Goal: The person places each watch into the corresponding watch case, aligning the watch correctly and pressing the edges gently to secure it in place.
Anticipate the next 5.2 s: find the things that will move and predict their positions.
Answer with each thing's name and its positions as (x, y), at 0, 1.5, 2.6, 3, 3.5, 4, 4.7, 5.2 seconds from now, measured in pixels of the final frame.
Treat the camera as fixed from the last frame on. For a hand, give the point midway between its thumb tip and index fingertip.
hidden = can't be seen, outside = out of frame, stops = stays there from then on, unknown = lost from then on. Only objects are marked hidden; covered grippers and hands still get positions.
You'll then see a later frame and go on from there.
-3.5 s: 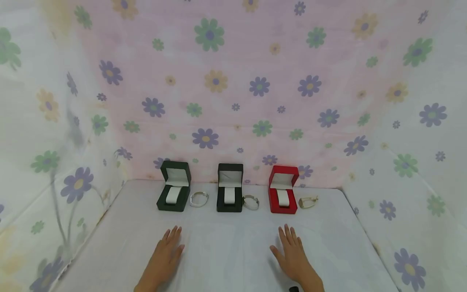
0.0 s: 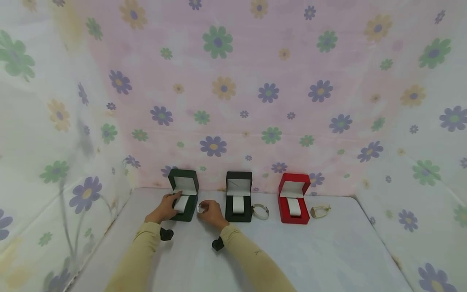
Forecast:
white square-faced watch: (201, 208) (201, 205) (206, 205) (210, 205) (219, 208) (234, 221) (250, 235) (252, 235)
white watch cushion: (181, 204) (181, 202) (180, 197) (182, 195) (189, 198) (203, 220) (236, 250) (245, 246)
left hand: (174, 202) (176, 203) (173, 197) (177, 195) (182, 199) (199, 220) (231, 250) (240, 245)
right hand: (194, 210) (196, 204) (202, 206) (205, 204) (216, 208) (230, 221) (246, 232) (249, 233)

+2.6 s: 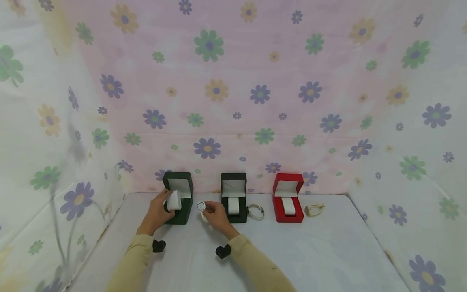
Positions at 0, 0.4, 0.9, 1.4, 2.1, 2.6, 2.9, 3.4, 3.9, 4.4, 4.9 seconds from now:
white square-faced watch: (201, 208) (205, 206) (215, 210) (230, 222) (246, 235) (248, 235) (249, 236) (250, 235) (248, 232) (248, 239) (253, 249)
white watch cushion: (174, 200) (177, 197) (184, 200) (198, 221) (231, 250) (240, 245) (242, 243) (243, 239) (241, 235) (244, 242) (247, 252)
left hand: (168, 201) (171, 198) (177, 202) (194, 222) (227, 250) (235, 245) (236, 242) (236, 239) (235, 235) (236, 240) (238, 249)
right hand: (197, 208) (200, 206) (211, 210) (226, 222) (242, 232) (244, 233) (246, 233) (243, 237) (246, 239) (248, 246) (248, 248)

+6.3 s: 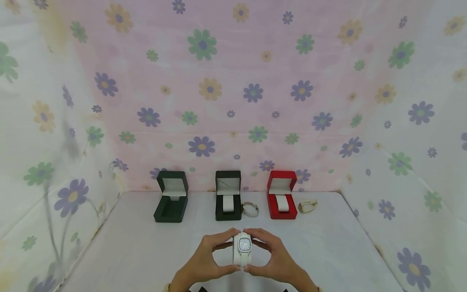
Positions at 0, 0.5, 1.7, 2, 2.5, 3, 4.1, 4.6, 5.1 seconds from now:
white square-faced watch: (244, 245) (245, 232) (244, 238) (243, 242) (239, 248) (232, 258) (219, 252) (207, 234) (194, 224)
white watch cushion: (242, 250) (243, 236) (242, 242) (242, 244) (239, 251) (232, 260) (219, 254) (207, 237) (194, 226)
left hand: (236, 247) (237, 235) (235, 238) (234, 241) (231, 248) (226, 256) (212, 251) (200, 234) (187, 224)
right hand: (239, 245) (240, 229) (243, 237) (242, 240) (239, 246) (233, 254) (218, 249) (206, 235) (193, 224)

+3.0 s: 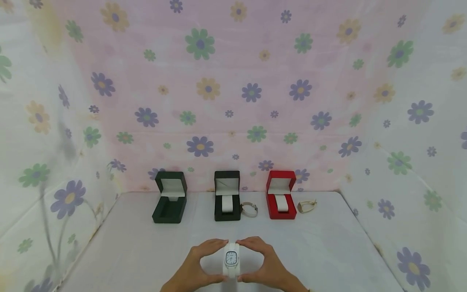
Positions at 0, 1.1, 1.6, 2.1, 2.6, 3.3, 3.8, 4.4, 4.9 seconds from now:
white square-faced watch: (231, 259) (218, 253) (206, 235) (192, 224) (177, 210) (169, 202) stops
white watch cushion: (231, 261) (218, 255) (206, 238) (192, 227) (177, 213) (169, 205) stops
left hand: (225, 257) (211, 252) (199, 235) (185, 224) (171, 211) (163, 203) stops
right hand: (232, 255) (217, 250) (205, 235) (192, 225) (177, 212) (169, 205) stops

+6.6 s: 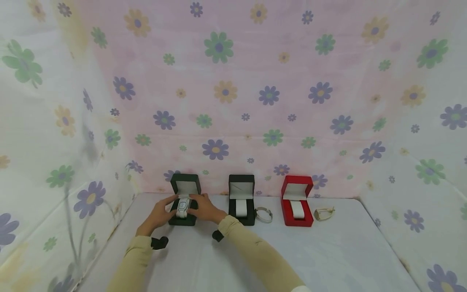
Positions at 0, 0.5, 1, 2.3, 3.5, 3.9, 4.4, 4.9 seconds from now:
left hand: (172, 202) (162, 195) (165, 176) (173, 176) (169, 188) (169, 210) stops
right hand: (184, 202) (194, 194) (195, 180) (189, 178) (185, 190) (180, 213) (182, 215) (184, 228)

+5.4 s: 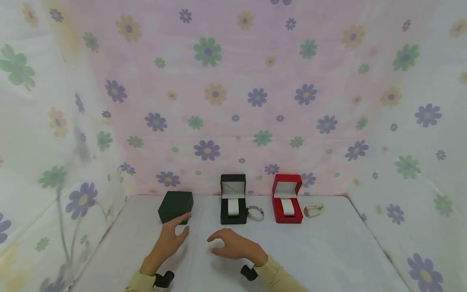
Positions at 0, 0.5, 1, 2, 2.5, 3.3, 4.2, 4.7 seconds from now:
left hand: (186, 221) (216, 218) (228, 204) (227, 207) (227, 208) (228, 210) (229, 208) (230, 206)
right hand: (205, 246) (244, 212) (246, 208) (242, 214) (245, 213) (249, 215) (250, 217) (250, 213)

